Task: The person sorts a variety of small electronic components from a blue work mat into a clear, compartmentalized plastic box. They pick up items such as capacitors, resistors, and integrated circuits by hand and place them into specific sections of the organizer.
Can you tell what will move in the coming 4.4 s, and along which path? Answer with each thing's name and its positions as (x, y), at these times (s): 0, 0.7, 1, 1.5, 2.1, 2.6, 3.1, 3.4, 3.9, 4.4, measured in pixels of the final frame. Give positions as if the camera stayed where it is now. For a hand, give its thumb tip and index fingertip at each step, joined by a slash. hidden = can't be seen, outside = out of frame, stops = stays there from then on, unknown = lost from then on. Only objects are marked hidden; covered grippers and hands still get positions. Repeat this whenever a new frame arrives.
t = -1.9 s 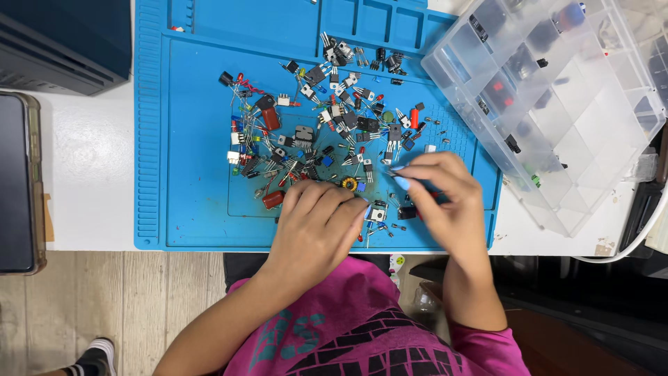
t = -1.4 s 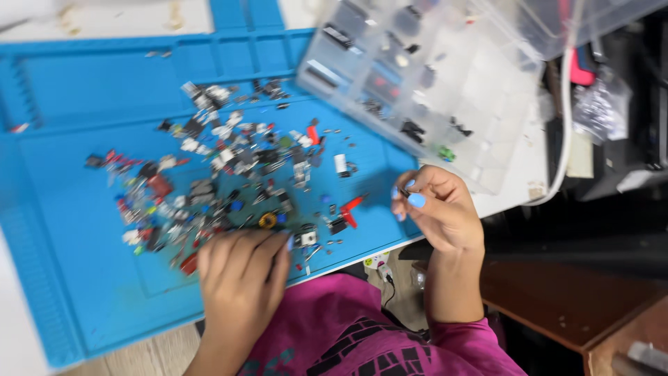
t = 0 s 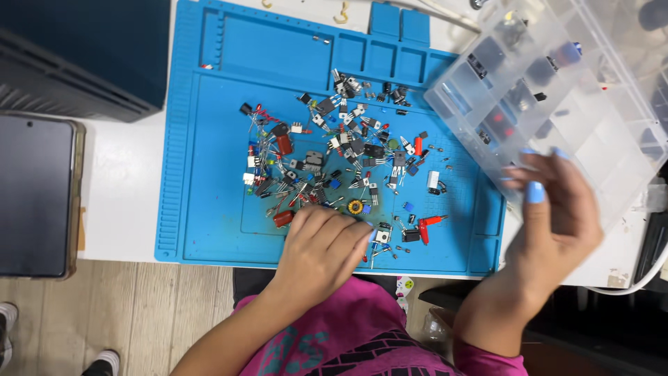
black transistor with metal tab: hidden (399, 166) (408, 166) (398, 170) (405, 168) (405, 165) (455, 157) (612, 169) hidden hidden
left hand: (368, 233)/(366, 231) (388, 246)/(372, 248) (391, 161)/(384, 159) (391, 178)/(393, 158) (401, 177)/(405, 173) (387, 147)/(403, 156) (395, 190)/(410, 182) (390, 177)/(401, 171) (349, 106)/(361, 75) (306, 61)/(310, 38)
right hand: (535, 186)/(559, 157) (400, 175)/(400, 156) (396, 176)/(403, 157) (401, 180)/(408, 167) (421, 180)/(422, 162) (417, 174)/(409, 166) (458, 171)/(462, 157) (621, 171)/(632, 161) (556, 178)/(561, 171) (566, 131)/(561, 126)

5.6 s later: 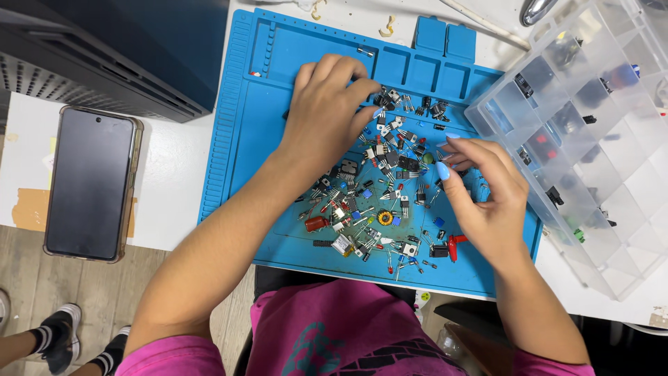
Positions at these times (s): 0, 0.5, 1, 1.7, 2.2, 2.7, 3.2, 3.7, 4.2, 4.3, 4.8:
black three-legged transistor: hidden hidden hidden hidden (442, 171) (507, 182) (629, 222) hidden hidden hidden hidden
left hand: (373, 110)/(375, 93) (366, 107)/(382, 98) (373, 108)/(373, 101) (403, 128)/(411, 126) (430, 168)/(441, 151) (416, 175)/(428, 161) (413, 164)/(424, 149) (412, 148)/(426, 137) (395, 206)/(401, 184) (391, 207)/(398, 185) (387, 205)/(389, 190)
right hand: (443, 167)/(451, 141) (440, 170)/(439, 155) (439, 168)/(436, 156) (444, 165)/(442, 149) (448, 187)/(450, 174) (520, 186)/(518, 181) (655, 226)/(656, 226) (624, 204)/(616, 200) (416, 222)/(412, 193) (409, 224)/(409, 195) (430, 197)/(416, 190)

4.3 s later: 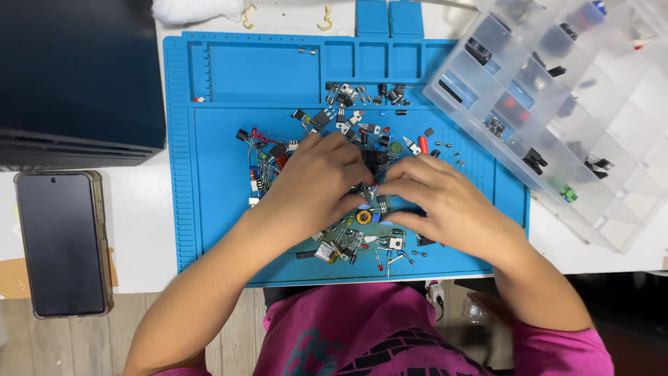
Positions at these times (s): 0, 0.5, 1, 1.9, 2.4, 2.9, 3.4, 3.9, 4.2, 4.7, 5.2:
black three-legged transistor: hidden (375, 189) (393, 189) (627, 141) hidden hidden hidden hidden hidden hidden hidden
black three-legged transistor: hidden hidden hidden hidden hidden hidden hidden hidden (386, 194) (396, 173) (405, 182)
left hand: (366, 205)/(368, 182) (362, 204)/(360, 189) (395, 198)/(385, 189) (361, 205)/(368, 190) (358, 206)/(367, 192) (360, 207)/(363, 193) (354, 151)/(358, 148) (360, 154)/(364, 152) (366, 161)/(372, 159) (398, 192)/(396, 188) (399, 190)/(398, 189)
right hand: (383, 222)/(379, 192) (397, 192)/(384, 186) (403, 186)/(398, 189) (641, 139)/(651, 136) (621, 169)/(619, 160) (440, 180)/(437, 174) (373, 209)/(371, 199) (382, 207)/(376, 203) (393, 197)/(380, 186) (411, 175)/(403, 165) (428, 179)/(408, 170)

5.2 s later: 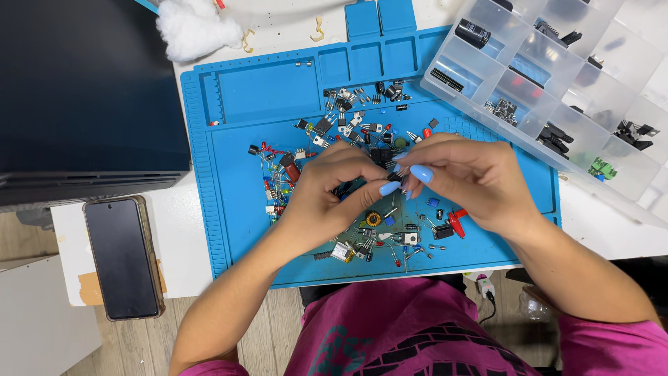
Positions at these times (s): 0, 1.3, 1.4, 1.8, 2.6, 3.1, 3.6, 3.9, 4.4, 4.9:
black three-legged transistor: (397, 176) (547, 159) (636, 144) outside hidden hidden hidden hidden hidden hidden
black three-legged transistor: hidden hidden hidden hidden hidden (410, 188) (411, 179) (418, 168) (430, 161) (489, 133)
left hand: (390, 185)/(390, 185) (400, 194)/(409, 178) (403, 195)/(410, 177) (406, 194)/(406, 183) (407, 195)/(397, 184) (402, 193)/(397, 185) (393, 181)/(408, 185) (387, 170)/(400, 171) (350, 133)/(349, 126) (361, 168)/(366, 161)
right hand: (420, 171)/(400, 165) (560, 164)/(567, 149) (660, 144)/(661, 148) outside (596, 116)/(588, 122) (426, 195)/(410, 189) (420, 183)/(412, 184) (429, 171)/(424, 170) (439, 163)/(438, 161) (503, 132)/(508, 125)

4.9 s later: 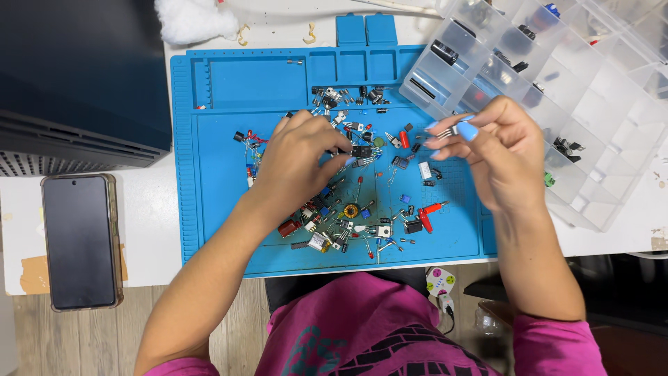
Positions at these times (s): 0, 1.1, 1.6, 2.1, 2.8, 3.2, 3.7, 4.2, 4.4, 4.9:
black three-legged transistor: hidden hidden (376, 171) (372, 170) (391, 172) (392, 171) (478, 138) (583, 146) (558, 147) hidden
left hand: (341, 159)/(346, 151) (365, 173)/(361, 168) (372, 170)/(375, 167) (370, 168)/(381, 167) (375, 175)/(390, 176) (374, 173)/(388, 177) (360, 151)/(367, 151) (347, 142)/(346, 145) (343, 137)/(343, 138) (330, 124)/(330, 128)
right hand: (465, 129)/(469, 124) (611, 130)/(603, 125) (420, 159)/(411, 148) (393, 182)/(385, 167) (398, 167)/(394, 164) (405, 163)/(394, 163) (491, 132)/(492, 129) (598, 139)/(599, 140) (567, 139)/(567, 137) (572, 145)/(566, 159)

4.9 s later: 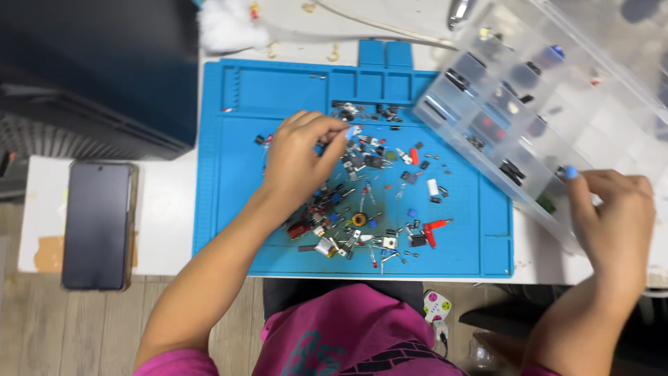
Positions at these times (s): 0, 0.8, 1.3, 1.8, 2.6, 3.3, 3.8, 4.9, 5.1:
black three-legged transistor: hidden hidden hidden (368, 165) (387, 172) (547, 151) (574, 187) hidden hidden
left hand: (346, 133)/(345, 137) (338, 172)/(341, 151) (343, 171)/(340, 156) (362, 165)/(358, 166) (368, 170)/(377, 170) (349, 182)/(352, 172) (349, 178)/(352, 171) (369, 173)/(379, 155) (371, 173)/(379, 151)
right hand: (571, 174)/(565, 187) (390, 172)/(382, 169) (382, 177)/(373, 172) (384, 175)/(376, 162) (398, 169)/(397, 169) (557, 149)/(556, 151) (596, 190)/(584, 190) (394, 179)/(387, 158) (395, 178)/(390, 157)

